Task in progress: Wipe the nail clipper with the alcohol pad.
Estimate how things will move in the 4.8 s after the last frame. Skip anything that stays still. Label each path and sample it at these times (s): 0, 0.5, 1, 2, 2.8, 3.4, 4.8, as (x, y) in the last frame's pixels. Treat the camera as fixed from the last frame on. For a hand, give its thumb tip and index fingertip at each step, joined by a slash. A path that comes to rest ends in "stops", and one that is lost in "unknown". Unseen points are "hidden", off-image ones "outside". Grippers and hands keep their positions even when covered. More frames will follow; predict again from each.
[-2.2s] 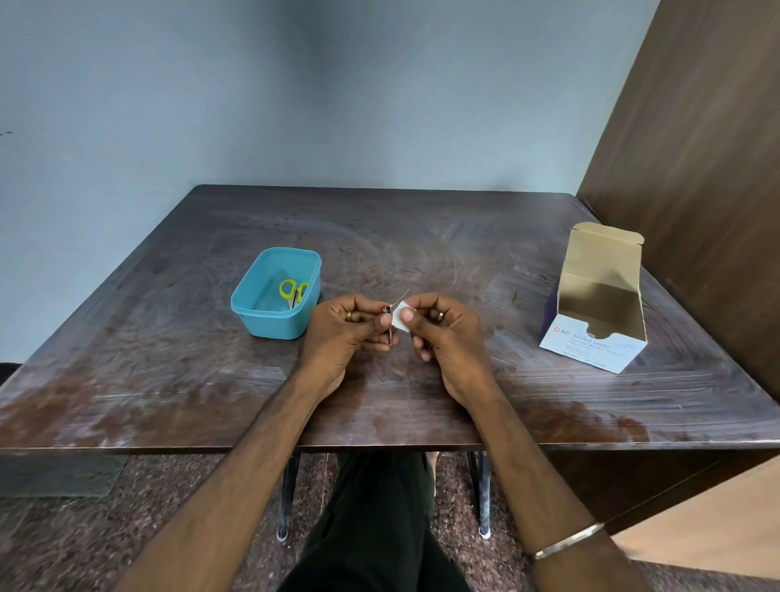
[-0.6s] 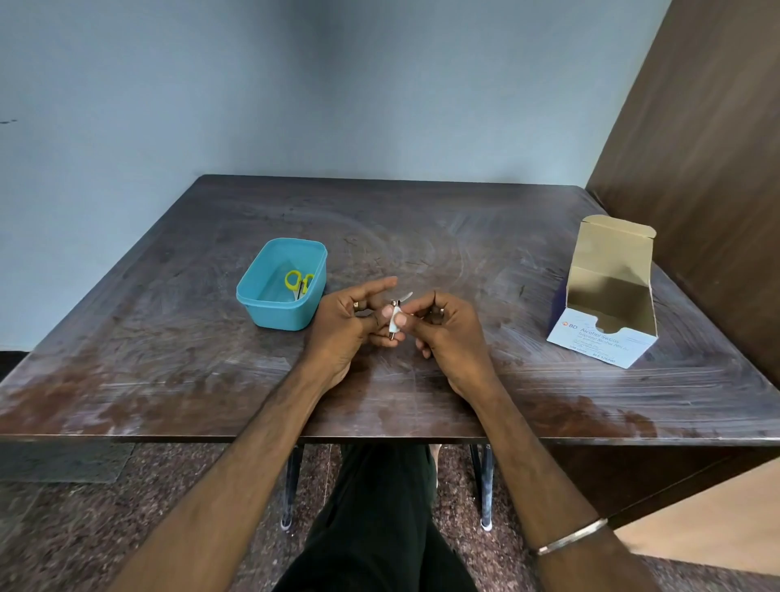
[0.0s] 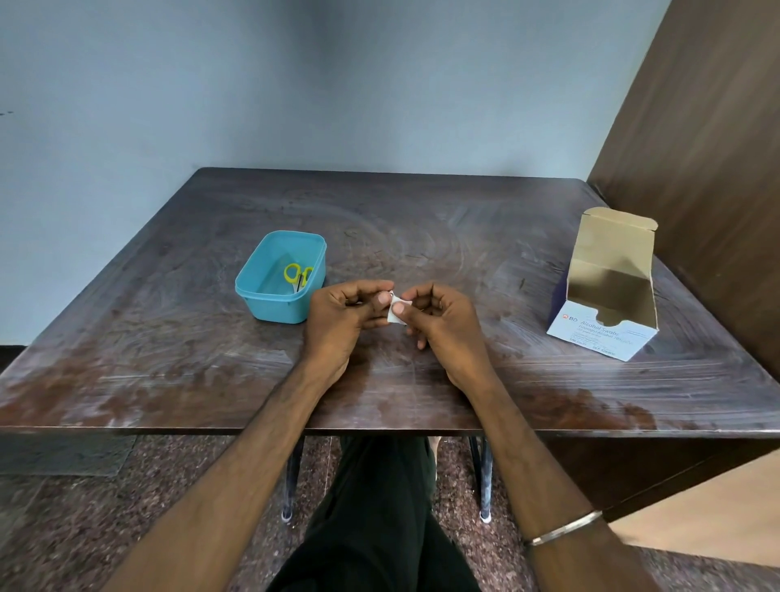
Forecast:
metal nail clipper: (392, 297) (399, 311) (393, 296) (403, 292) (402, 295) (377, 288) (400, 322)
white alcohol pad: (399, 310) (399, 300) (401, 314) (415, 297) (425, 293) (425, 292) (401, 303)
left hand: (388, 296)/(390, 284) (389, 303)/(398, 286) (385, 303)/(393, 284) (398, 311)/(380, 250) (397, 305)/(392, 292) (376, 288)/(377, 266) (397, 313)/(404, 295)
right hand: (395, 304)/(402, 302) (399, 292)/(405, 308) (396, 310)/(399, 294) (416, 294)/(418, 288) (426, 288)/(417, 291) (425, 289)/(424, 285) (402, 298)/(407, 298)

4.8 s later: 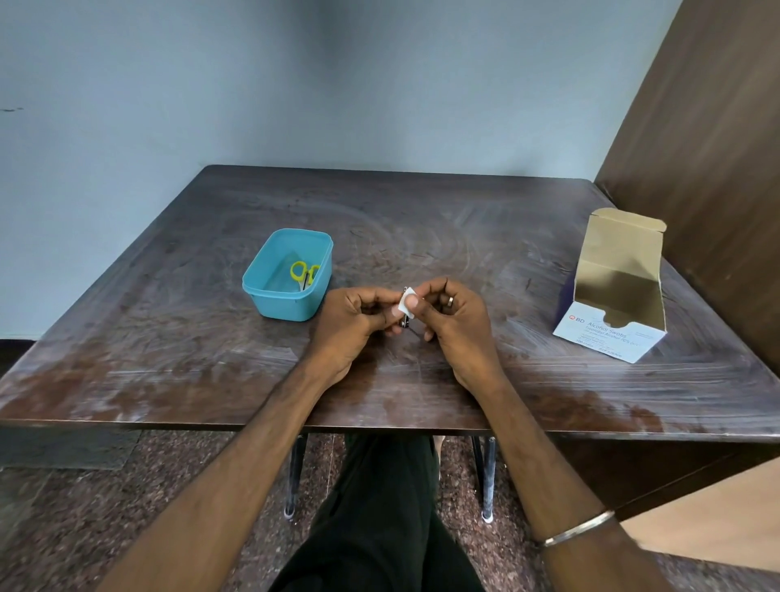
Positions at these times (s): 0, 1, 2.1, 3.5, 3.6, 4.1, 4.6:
metal nail clipper: (406, 321) (407, 316) (390, 293) (402, 301) (403, 301) (388, 276) hidden
white alcohol pad: (407, 302) (407, 306) (409, 308) (431, 292) (431, 292) (422, 293) (411, 300)
left hand: (403, 312)/(410, 294) (401, 313)/(406, 288) (388, 296)/(390, 281) (395, 311)/(396, 301) (395, 312)/(396, 303) (385, 285)/(382, 272) (293, 271)/(286, 261)
right hand: (408, 297)/(413, 296) (406, 304)/(410, 296) (408, 305)/(410, 294) (432, 291)/(439, 277) (432, 291)/(438, 277) (423, 292)/(428, 274) (414, 297)/(415, 288)

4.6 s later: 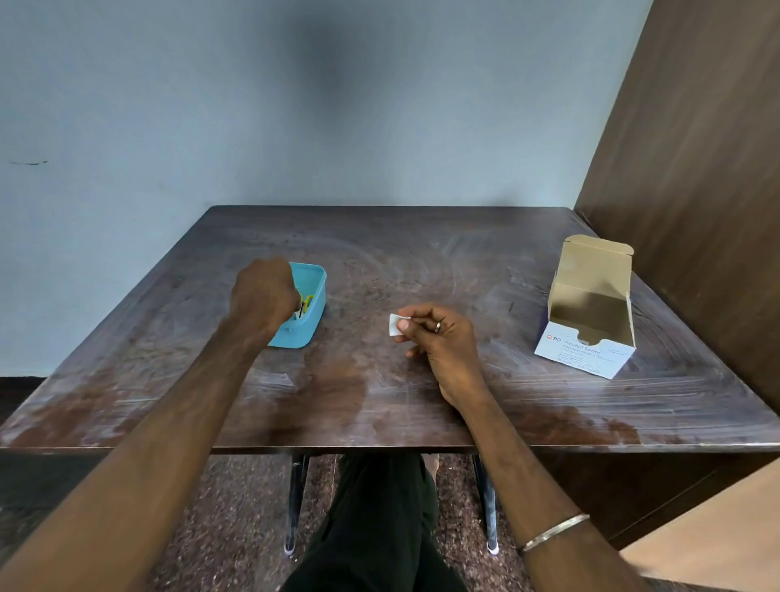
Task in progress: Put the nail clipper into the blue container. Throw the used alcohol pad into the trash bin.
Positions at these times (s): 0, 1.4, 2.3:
white alcohol pad: (397, 325) (735, 501) outside
left hand: (289, 302)/(283, 293) (736, 491)/(717, 475) outside
right hand: (400, 322)/(400, 314) (742, 500)/(737, 489) outside

